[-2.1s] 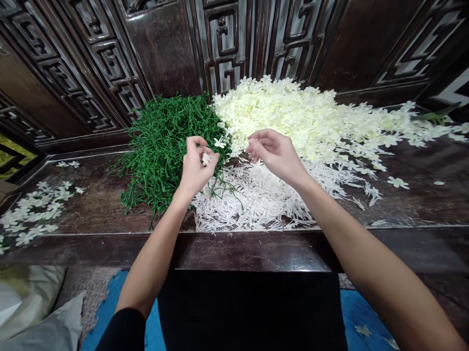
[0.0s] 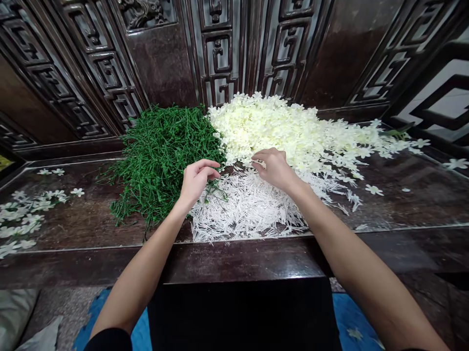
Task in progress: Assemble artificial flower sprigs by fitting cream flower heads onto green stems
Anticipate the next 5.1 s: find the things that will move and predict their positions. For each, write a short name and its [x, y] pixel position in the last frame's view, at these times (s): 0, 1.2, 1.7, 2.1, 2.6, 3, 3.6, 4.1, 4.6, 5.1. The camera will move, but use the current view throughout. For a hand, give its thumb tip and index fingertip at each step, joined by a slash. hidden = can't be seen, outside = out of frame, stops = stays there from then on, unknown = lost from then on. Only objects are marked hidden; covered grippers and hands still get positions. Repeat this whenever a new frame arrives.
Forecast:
cream flower head: hidden [225, 173] [226, 174] [230, 174] [229, 172] [229, 173] [229, 173] [231, 172] [234, 170] [234, 169]
left hand: [212, 171]/[219, 168] [228, 177]/[227, 169] [231, 179]/[230, 171] [235, 181]/[233, 170] [230, 173]/[226, 166] [231, 173]/[227, 168] [231, 172]/[229, 169] [230, 174]/[226, 170] [217, 180]/[214, 176] [212, 178]/[217, 176]
right hand: [252, 164]/[247, 165] [242, 178]/[236, 177] [233, 176]/[236, 174] [231, 176]/[230, 176] [227, 175]/[227, 175] [228, 176]/[225, 176] [227, 174]/[227, 176] [224, 180]/[224, 177] [231, 174]/[230, 174] [231, 174]/[231, 175]

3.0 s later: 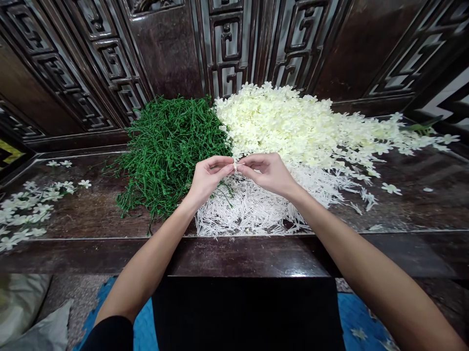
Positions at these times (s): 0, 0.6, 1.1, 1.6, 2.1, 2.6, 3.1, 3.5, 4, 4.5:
green plastic stem: hidden hidden hidden [219, 175] [222, 170] [231, 164] [233, 164] [233, 166] stops
left hand: [237, 167]/[234, 162] [237, 166]/[236, 163] [236, 168]/[232, 163] [222, 174]/[220, 170] [217, 172]/[223, 170] [231, 166]/[230, 165] [234, 164]/[232, 166] [234, 164]/[234, 171] [237, 162]/[233, 179] [237, 161]/[233, 181]
right hand: [235, 170]/[231, 170] [234, 168]/[233, 170] [230, 174]/[230, 171] [237, 168]/[236, 168] [237, 168]/[237, 169] [239, 165]/[237, 168] [237, 166]/[235, 169] [236, 166]/[234, 165] [238, 166]/[235, 174] [243, 165]/[237, 173]

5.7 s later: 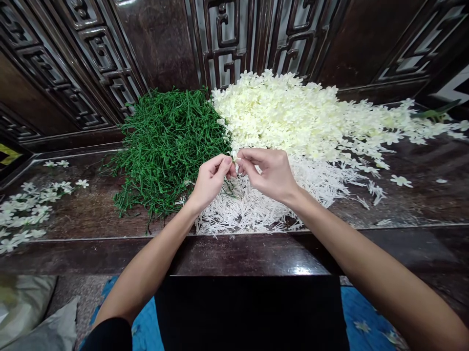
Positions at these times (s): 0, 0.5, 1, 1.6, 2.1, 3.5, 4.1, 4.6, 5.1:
cream flower head: [235, 160] [235, 160] [234, 161] [234, 158] [208, 142] [204, 157] [200, 158] [203, 161] [215, 169]
green plastic stem: [232, 165] [232, 167] [230, 178] [229, 181] [212, 163] [215, 159] [210, 161] [211, 162] [209, 171]
left hand: [234, 156]/[234, 175] [236, 160]/[232, 176] [233, 163]/[231, 180] [232, 158]/[231, 177] [209, 140]/[216, 154] [229, 157]/[228, 157] [223, 154]/[217, 150] [224, 158]/[218, 152] [236, 166]/[233, 165]
right hand: [240, 161]/[236, 175] [241, 163]/[238, 176] [241, 166]/[238, 180] [235, 165]/[234, 167] [227, 179]/[229, 165] [255, 153]/[251, 152] [256, 170]/[242, 156] [231, 175]/[230, 171] [239, 154]/[234, 167]

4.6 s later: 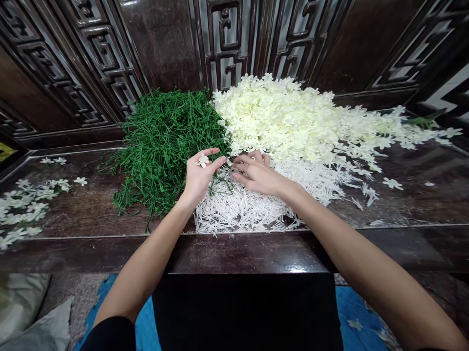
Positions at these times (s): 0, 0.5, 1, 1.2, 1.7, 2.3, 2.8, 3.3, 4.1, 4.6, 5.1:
cream flower head: [204, 161] [216, 169] [213, 165] [212, 166] [210, 165] [211, 165] [210, 165] [209, 165] [216, 162] [219, 166] [221, 169]
green plastic stem: [212, 162] [210, 171] [219, 163] [219, 163] [216, 161] [218, 162] [219, 162] [219, 161] [224, 164] [229, 164] [229, 168]
cream flower head: hidden [232, 164] [230, 163] [230, 163] [232, 163] [235, 164] [234, 164] [234, 164] [240, 159] [240, 159] [239, 162]
left hand: [225, 158]/[219, 152] [236, 166]/[233, 165] [234, 168]/[228, 165] [236, 168]/[230, 165] [235, 167]/[231, 163] [236, 166]/[233, 163] [236, 167]/[233, 163] [236, 167]/[232, 163] [230, 162]/[226, 162] [233, 166]/[232, 168] [233, 169]/[234, 169]
right hand: [231, 174]/[229, 171] [240, 154]/[235, 167] [247, 175]/[236, 174] [248, 168]/[238, 166] [238, 164]/[238, 163] [233, 165]/[238, 163] [234, 166]/[237, 165] [231, 181]/[228, 151] [237, 165]/[237, 163] [236, 167]/[236, 169] [236, 171]/[236, 168]

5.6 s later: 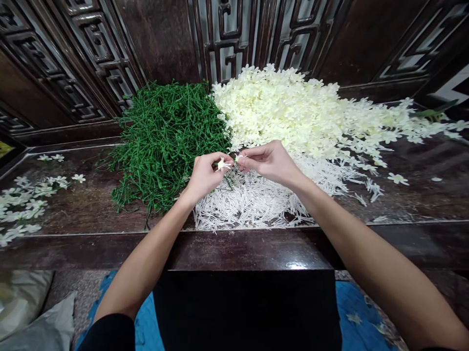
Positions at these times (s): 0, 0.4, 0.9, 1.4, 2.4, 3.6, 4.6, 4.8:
left hand: [232, 164]/[233, 166] [228, 166]/[233, 166] [227, 168]/[232, 167] [222, 175]/[232, 167] [232, 162]/[235, 163] unknown
right hand: [235, 165]/[234, 165] [236, 162]/[230, 167] [237, 163]/[229, 170] [238, 165]/[229, 176] [234, 162]/[232, 160] [264, 165]/[260, 160] [254, 156]/[247, 154] [256, 161]/[247, 160]

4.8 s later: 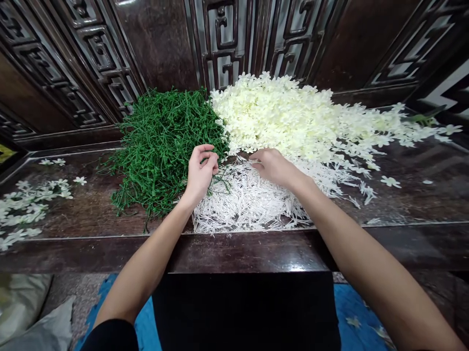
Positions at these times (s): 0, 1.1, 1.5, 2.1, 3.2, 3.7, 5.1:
left hand: [216, 156]/[213, 150] [239, 168]/[236, 166] [232, 161]/[230, 160] [231, 160]/[229, 161] [229, 162]/[227, 158] [230, 162]/[228, 159] [236, 166]/[234, 159]
right hand: [254, 165]/[245, 164] [234, 164]/[236, 155] [242, 172]/[235, 164] [244, 164]/[237, 158] [241, 165]/[236, 153] [239, 171]/[230, 159] [234, 163]/[233, 166]

